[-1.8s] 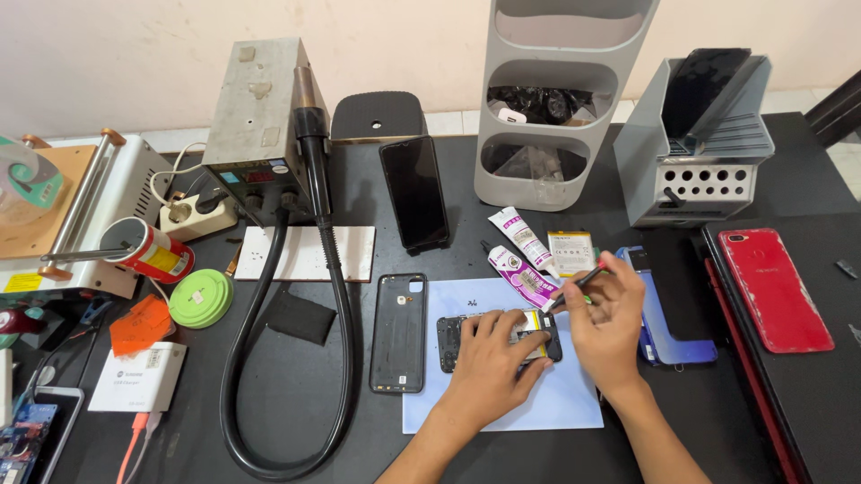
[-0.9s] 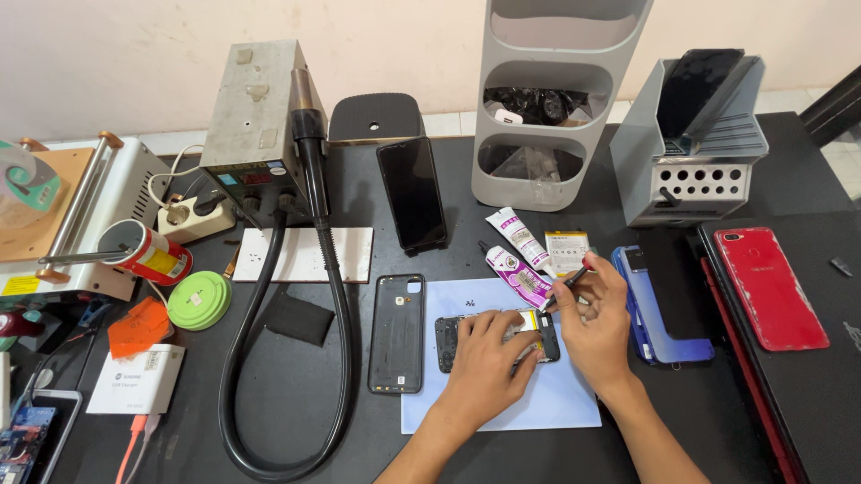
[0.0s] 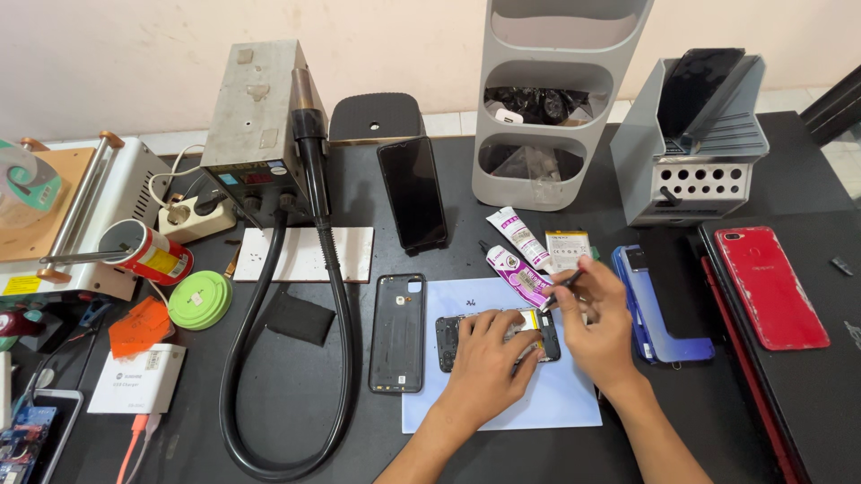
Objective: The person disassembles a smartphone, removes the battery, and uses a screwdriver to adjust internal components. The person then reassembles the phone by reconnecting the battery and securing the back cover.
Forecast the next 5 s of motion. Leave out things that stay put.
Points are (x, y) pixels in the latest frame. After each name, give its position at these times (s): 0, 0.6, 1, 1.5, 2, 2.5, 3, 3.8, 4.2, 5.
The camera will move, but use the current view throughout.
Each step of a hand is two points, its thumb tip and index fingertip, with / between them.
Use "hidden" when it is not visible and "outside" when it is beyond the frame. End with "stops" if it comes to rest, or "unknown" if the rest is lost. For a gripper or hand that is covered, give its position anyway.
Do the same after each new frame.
left hand: (539, 357)/(537, 337) (508, 336)/(506, 328) (500, 329)/(497, 321) (509, 336)/(506, 327) (508, 335)/(507, 328) (508, 338)/(507, 328) (520, 337)/(517, 329) (515, 334)/(510, 330) (517, 335)/(508, 321) (553, 378)/(552, 353)
right hand: (559, 295)/(584, 258) (568, 286)/(595, 248) (576, 280)/(606, 245) (571, 282)/(600, 250) (577, 283)/(606, 252) (573, 285)/(605, 253) (560, 296)/(587, 259) (557, 297)/(586, 261) (544, 302)/(582, 261) (556, 296)/(590, 258)

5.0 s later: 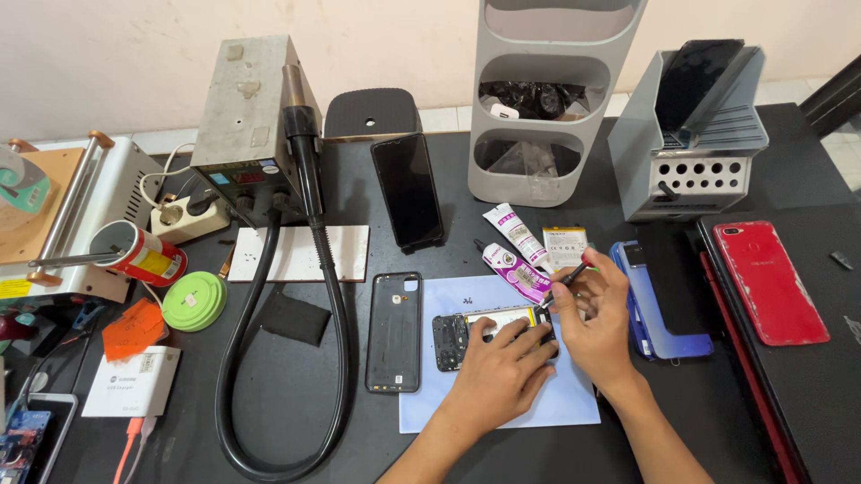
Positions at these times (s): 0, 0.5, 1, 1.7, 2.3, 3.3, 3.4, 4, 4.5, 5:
left hand: (552, 371)/(551, 346) (543, 362)/(551, 342) (541, 361)/(551, 343) (539, 363)/(548, 345) (540, 363)/(549, 346) (541, 362)/(549, 344) (540, 363)/(548, 345) (521, 337)/(517, 315) (518, 330)/(513, 324) (512, 326)/(505, 325)
right hand: (555, 290)/(588, 252) (551, 291)/(580, 255) (550, 292)/(578, 255) (565, 270)/(604, 241) (560, 271)/(599, 241) (563, 270)/(603, 241) (563, 270)/(603, 241) (550, 278)/(575, 243) (547, 280)/(579, 244) (547, 283)/(584, 247)

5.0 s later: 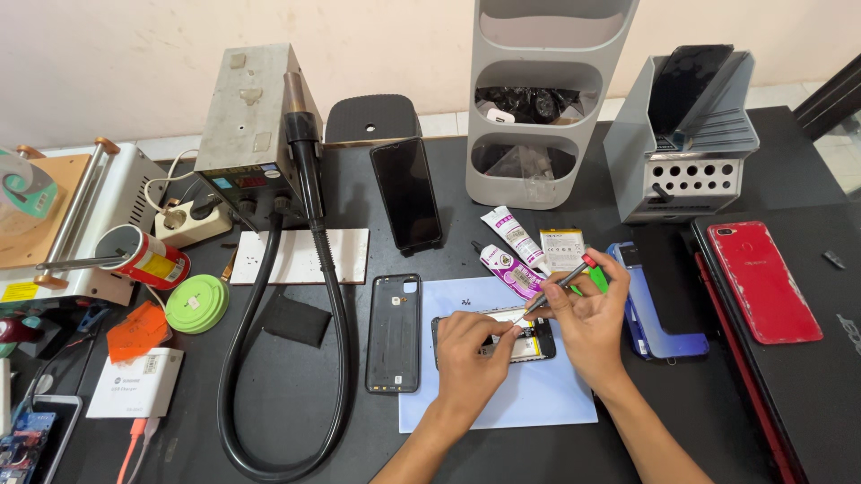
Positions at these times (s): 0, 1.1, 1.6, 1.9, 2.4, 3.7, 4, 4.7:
precision screwdriver with red cap: (554, 290) (547, 293) (565, 283) (563, 285) (555, 288) (563, 288) (567, 285) (570, 282)
left hand: (516, 331)/(509, 330) (511, 329)/(504, 328) (530, 352)/(529, 334) (532, 352)/(530, 334) (534, 351)/(533, 335) (545, 362)/(546, 342) stops
right hand: (551, 288)/(588, 251) (539, 299)/(576, 257) (561, 284)/(597, 252) (555, 287)/(589, 254) (547, 296)/(575, 264) (550, 295)/(584, 263) (556, 289)/(590, 256) (558, 284)/(594, 251)

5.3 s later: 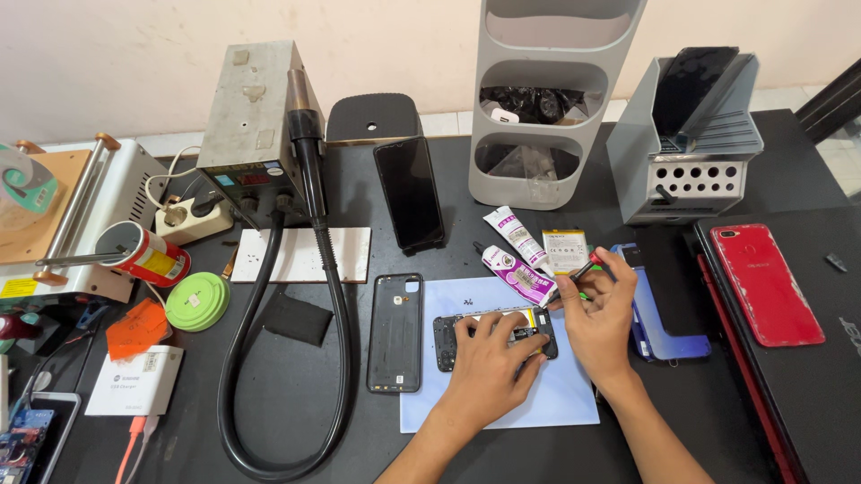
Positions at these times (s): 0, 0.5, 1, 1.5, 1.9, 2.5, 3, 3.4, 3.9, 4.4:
precision screwdriver with red cap: (570, 281) (570, 282) (556, 293) (560, 295) (558, 296) (554, 301) (547, 306) (552, 302) (553, 302) (542, 305)
left hand: (542, 362)/(543, 342) (541, 361)/(542, 342) (523, 341)/(516, 324) (523, 336)/(520, 328) (524, 338)/(516, 332) (527, 342)/(519, 337) (527, 345)/(519, 338) (526, 343)/(521, 336) (528, 343)/(519, 337) (518, 339)/(513, 334)
right hand: (560, 283)/(598, 249) (557, 285)/(595, 251) (549, 291)/(587, 257) (554, 293)/(591, 258) (552, 295)/(589, 259) (545, 302)/(579, 266) (537, 307)/(568, 270) (543, 304)/(578, 269) (545, 305)/(580, 268) (535, 310)/(563, 272)

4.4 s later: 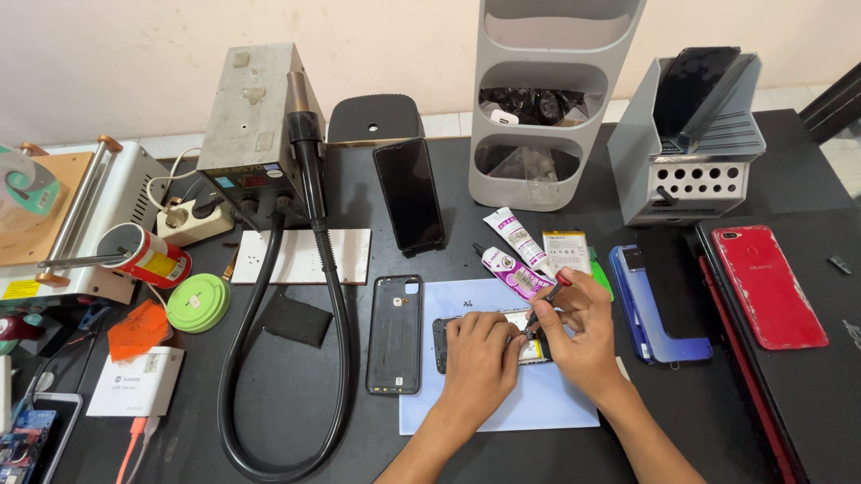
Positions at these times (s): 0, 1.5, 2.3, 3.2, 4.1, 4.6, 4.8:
precision screwdriver with red cap: (545, 305) (570, 289) (555, 291) stops
left hand: (521, 339)/(516, 334) (546, 359)/(546, 334) stops
right hand: (539, 310)/(567, 272) (560, 291)/(591, 261) (546, 302)/(573, 270) (543, 301)/(569, 260) (537, 309)/(565, 261) (557, 301)/(567, 262) (555, 300)/(568, 262)

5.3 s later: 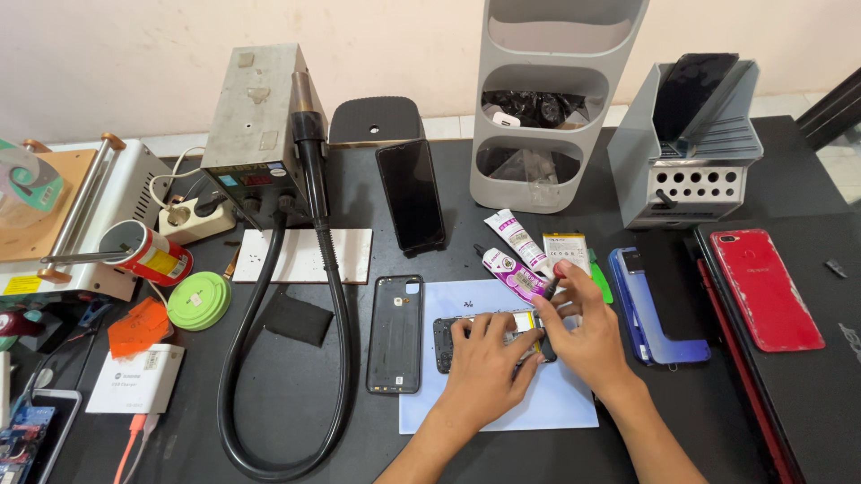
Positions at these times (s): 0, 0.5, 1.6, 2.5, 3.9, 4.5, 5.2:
left hand: (539, 360)/(538, 333) (541, 359)/(538, 333) (541, 359)/(540, 336) (539, 357)/(538, 333) (457, 302)/(455, 298) (458, 301)/(455, 300) (455, 295)/(451, 299)
right hand: (538, 304)/(563, 264) (544, 298)/(569, 259) (556, 296)/(578, 258) (547, 302)/(574, 268) (549, 295)/(583, 262) stops

